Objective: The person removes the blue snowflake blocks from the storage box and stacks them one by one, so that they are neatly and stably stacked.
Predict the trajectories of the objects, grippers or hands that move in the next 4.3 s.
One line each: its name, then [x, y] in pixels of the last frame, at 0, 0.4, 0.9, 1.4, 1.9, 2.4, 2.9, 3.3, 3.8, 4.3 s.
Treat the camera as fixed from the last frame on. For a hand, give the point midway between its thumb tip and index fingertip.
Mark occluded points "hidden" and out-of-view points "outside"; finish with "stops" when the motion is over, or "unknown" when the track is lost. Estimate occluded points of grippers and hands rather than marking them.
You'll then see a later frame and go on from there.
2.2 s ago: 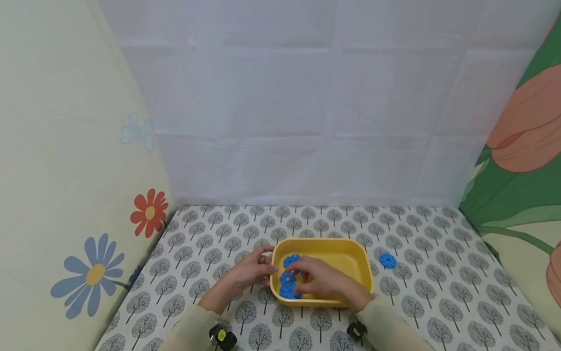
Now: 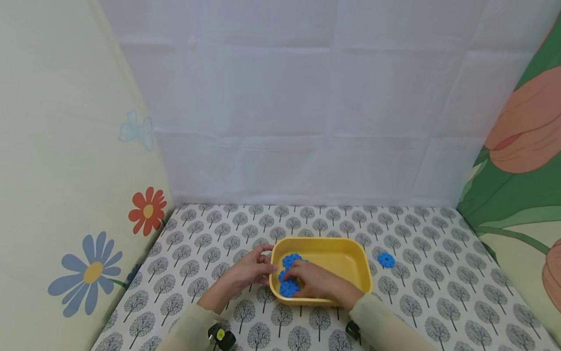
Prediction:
blue snowflake block: [288, 289] [288, 287] [289, 278] [301, 269] [316, 262] [334, 257] [354, 253] [371, 252] [386, 253] [390, 256]
right hand: [269, 288] [269, 286] [270, 277] [278, 270] [295, 261] [312, 256] [333, 252] [349, 251] [363, 250] [367, 252]

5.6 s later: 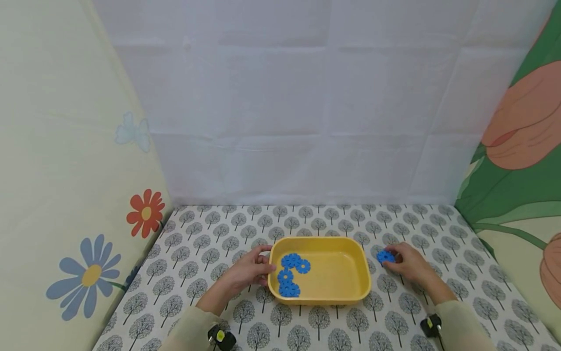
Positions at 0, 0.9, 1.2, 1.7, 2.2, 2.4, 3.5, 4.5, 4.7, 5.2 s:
right hand: [364, 255] [340, 241] [324, 243] [301, 249] [282, 260] [277, 264] [266, 287] stops

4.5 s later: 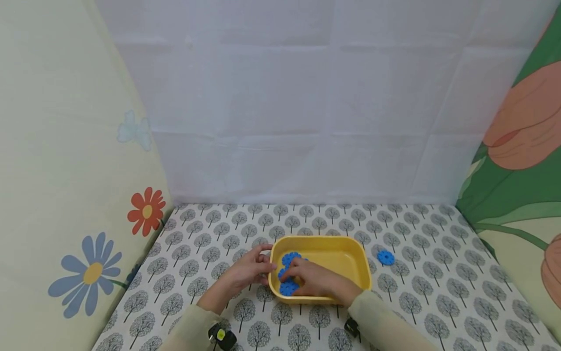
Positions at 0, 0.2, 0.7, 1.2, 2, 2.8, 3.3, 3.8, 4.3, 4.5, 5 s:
blue snowflake block: [288, 289] [288, 288] [290, 286] [290, 284] [294, 268] [325, 253] [339, 249] [356, 248] [374, 245] [380, 244] [386, 249]
right hand: [267, 287] [268, 287] [268, 287] [269, 284] [275, 269] [305, 253] [319, 248] [337, 248] [355, 245] [359, 243] [365, 248]

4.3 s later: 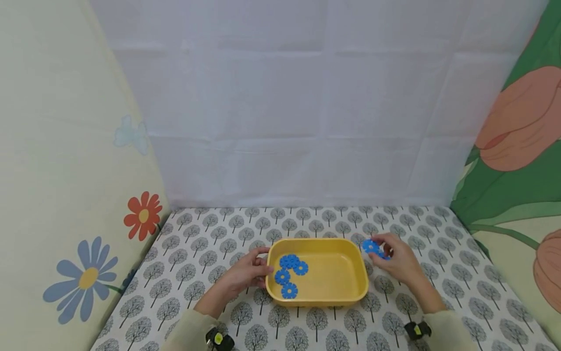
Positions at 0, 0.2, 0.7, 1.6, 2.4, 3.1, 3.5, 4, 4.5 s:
blue snowflake block: [370, 247] [376, 245] [383, 251] [383, 256] [382, 256] hidden hidden [383, 257] [383, 257]
right hand: [351, 246] [356, 245] [362, 249] [363, 255] [363, 255] [348, 235] [319, 241] [297, 248] [283, 262]

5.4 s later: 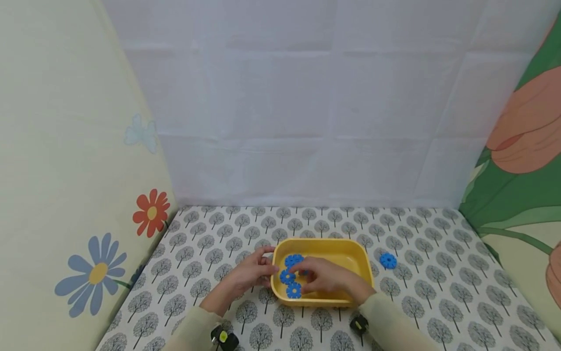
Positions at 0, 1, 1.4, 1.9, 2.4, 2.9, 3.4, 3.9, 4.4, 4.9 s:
blue snowflake block: [295, 291] [295, 291] [295, 290] [296, 290] [297, 285] [307, 274] [322, 265] [347, 258] [372, 253] [384, 253]
right hand: [276, 282] [275, 289] [275, 290] [274, 291] [276, 285] [286, 271] [302, 264] [326, 258] [349, 253] [362, 252]

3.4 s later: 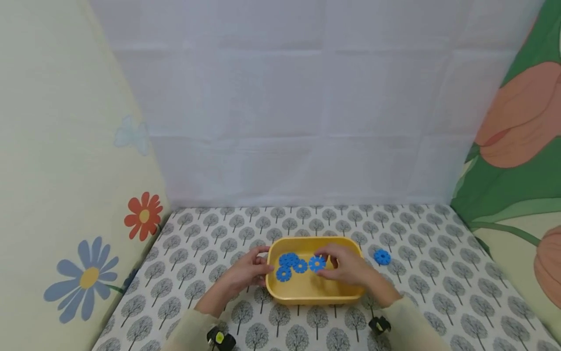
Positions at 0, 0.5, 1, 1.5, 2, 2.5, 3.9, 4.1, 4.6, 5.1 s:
blue snowflake block: [317, 263] [342, 255] [366, 250] [378, 250] [381, 250] stops
right hand: [297, 262] [321, 256] [343, 250] [356, 249] [359, 248] [360, 251] [361, 254] [361, 254] [361, 250] [343, 238]

